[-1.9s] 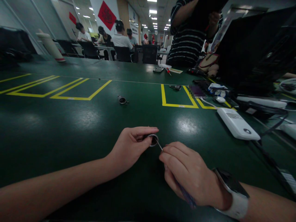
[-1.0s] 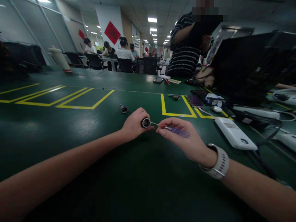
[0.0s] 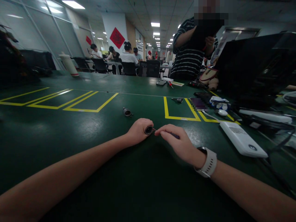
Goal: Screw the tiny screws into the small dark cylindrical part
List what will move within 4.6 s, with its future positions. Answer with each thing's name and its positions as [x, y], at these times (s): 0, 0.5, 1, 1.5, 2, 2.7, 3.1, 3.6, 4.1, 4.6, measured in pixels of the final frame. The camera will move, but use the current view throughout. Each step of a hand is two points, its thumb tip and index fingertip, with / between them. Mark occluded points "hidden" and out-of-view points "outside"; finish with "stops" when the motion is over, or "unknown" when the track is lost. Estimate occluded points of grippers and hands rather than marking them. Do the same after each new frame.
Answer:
purple-handled screwdriver: [168, 134] [163, 147] [163, 135] [164, 136] [167, 142] [166, 142] [162, 137] stops
right hand: [161, 133]/[154, 137] [158, 145]/[152, 148] [165, 135]/[156, 137] [166, 132]/[159, 137] [161, 140]/[154, 143] [160, 141]/[152, 143] [166, 131]/[158, 134] [163, 133]/[156, 137] [165, 131]/[158, 135] [166, 131]/[159, 133]

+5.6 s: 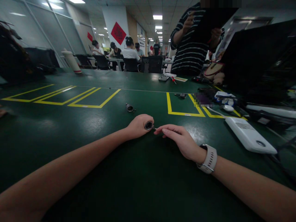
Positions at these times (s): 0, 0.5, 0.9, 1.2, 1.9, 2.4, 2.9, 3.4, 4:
right hand: [163, 129]/[155, 130] [162, 134]/[154, 133] [165, 126]/[158, 128] [161, 132]/[154, 131] [162, 130]/[155, 130] [166, 127]/[158, 128] [159, 136]/[152, 134] [164, 129]/[157, 128] [165, 128]/[158, 128]

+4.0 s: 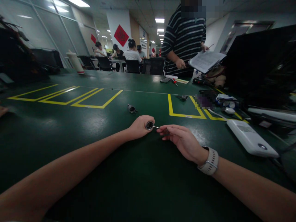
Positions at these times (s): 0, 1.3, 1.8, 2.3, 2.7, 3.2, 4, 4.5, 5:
purple-handled screwdriver: [164, 130] [167, 135] [164, 129] [164, 129] [167, 132] [168, 133] [168, 137] [166, 129] [167, 129]
right hand: [167, 129]/[161, 128] [162, 137]/[156, 131] [167, 128]/[162, 127] [167, 127]/[163, 128] [162, 134]/[156, 129] [164, 135]/[157, 130] [163, 137]/[156, 136] [168, 126]/[163, 127] [171, 125]/[167, 127]

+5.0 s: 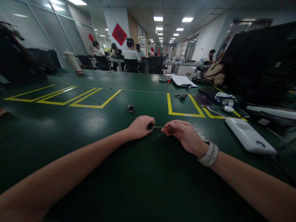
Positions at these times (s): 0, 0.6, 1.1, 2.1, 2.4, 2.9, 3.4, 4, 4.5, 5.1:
purple-handled screwdriver: [166, 128] [164, 130] [168, 129] [169, 127] [147, 124] [157, 107] [173, 96] [185, 87] [164, 118] [174, 116]
small dark cylindrical part: [150, 126] [151, 128] [151, 128] [153, 127] [143, 121] hidden hidden [175, 104] stops
small dark cylindrical part: [182, 97] [182, 97] [182, 97] [182, 97] [182, 97] [182, 97] [181, 94] [181, 92] [172, 99] [148, 119]
left hand: [152, 128]/[152, 128] [152, 128]/[151, 129] [151, 128]/[151, 129] [153, 118]/[156, 116] [135, 105]/[138, 104] [141, 107]/[143, 108] [144, 108]/[144, 109] [144, 108]/[145, 109] [158, 129]/[161, 116] [151, 123]/[152, 118]
right hand: [170, 124]/[166, 126] [167, 127]/[163, 129] [172, 126]/[170, 130] [163, 128]/[158, 126] [141, 141]/[141, 130] [159, 113]/[157, 115] [170, 97]/[169, 97] [179, 95]/[180, 92] [155, 121]/[157, 117] [175, 109]/[169, 117]

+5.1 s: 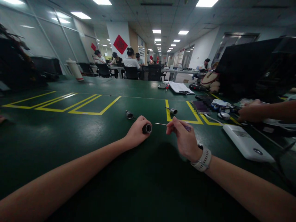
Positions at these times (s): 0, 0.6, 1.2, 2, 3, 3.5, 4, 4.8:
purple-handled screwdriver: [172, 125] [167, 140] [163, 134] [163, 134] [163, 135] [164, 135] [166, 135] [169, 135]
small dark cylindrical part: [147, 129] [149, 132] [149, 133] [149, 133] stops
left hand: [150, 132]/[151, 127] [152, 134]/[150, 134] [154, 133]/[150, 134] [155, 134]/[151, 135] [155, 135]/[151, 136] [157, 136]/[151, 136] stops
right hand: [173, 119]/[167, 126] [159, 140]/[157, 140] [163, 132]/[162, 135] [165, 132]/[164, 135] [164, 133]/[163, 135] [166, 131]/[165, 133] [167, 132]/[167, 134] [168, 131]/[169, 135]

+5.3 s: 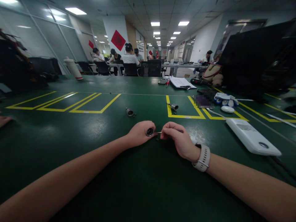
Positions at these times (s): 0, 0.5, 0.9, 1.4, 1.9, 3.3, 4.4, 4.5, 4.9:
purple-handled screwdriver: [163, 133] [169, 136] [165, 130] [169, 135] [164, 130] [166, 131] [171, 134] [165, 131] [165, 130]
right hand: [163, 130]/[164, 133] [162, 133]/[161, 139] [166, 126]/[166, 130] [161, 133]/[160, 139] [164, 127]/[164, 130] [167, 127]/[167, 132] [163, 130]/[163, 137] [166, 126]/[165, 133] [166, 124]/[164, 129]

